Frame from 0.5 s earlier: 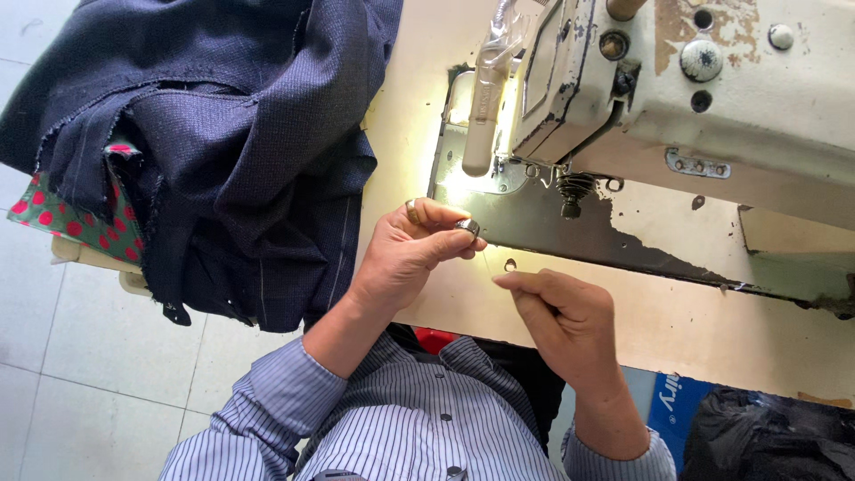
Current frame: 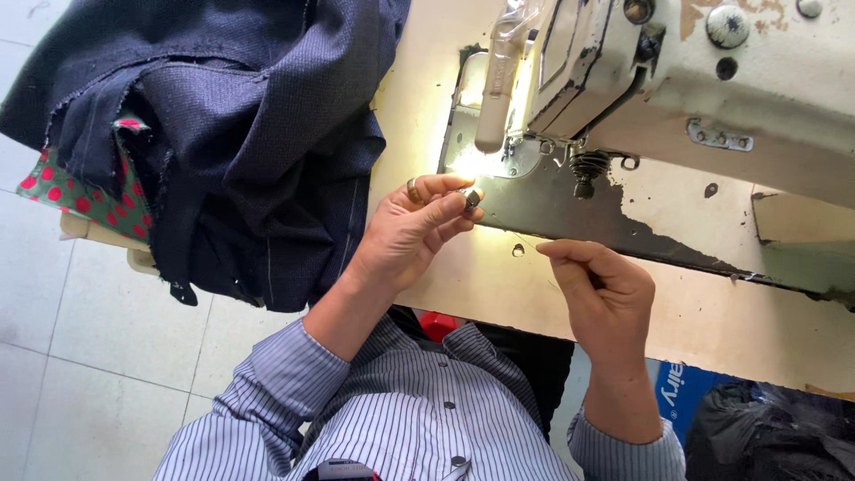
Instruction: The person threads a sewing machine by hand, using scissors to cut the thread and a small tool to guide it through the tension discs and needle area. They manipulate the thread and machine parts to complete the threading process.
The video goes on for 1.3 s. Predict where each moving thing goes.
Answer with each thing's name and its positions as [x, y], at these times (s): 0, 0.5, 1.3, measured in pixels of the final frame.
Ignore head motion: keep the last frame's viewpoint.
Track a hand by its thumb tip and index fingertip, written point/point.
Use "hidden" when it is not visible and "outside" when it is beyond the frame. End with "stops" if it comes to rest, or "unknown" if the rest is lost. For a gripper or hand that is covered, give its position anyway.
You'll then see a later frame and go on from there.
small metal bobbin case: [472, 199] [456, 184] [382, 257]
thin dark thread: [514, 234] [513, 226] [480, 280]
left hand: [463, 206]/[464, 189] [443, 184]/[447, 171] [372, 264]/[385, 241]
right hand: [556, 262]/[545, 257] [571, 266]/[563, 260] [849, 282]/[773, 241]

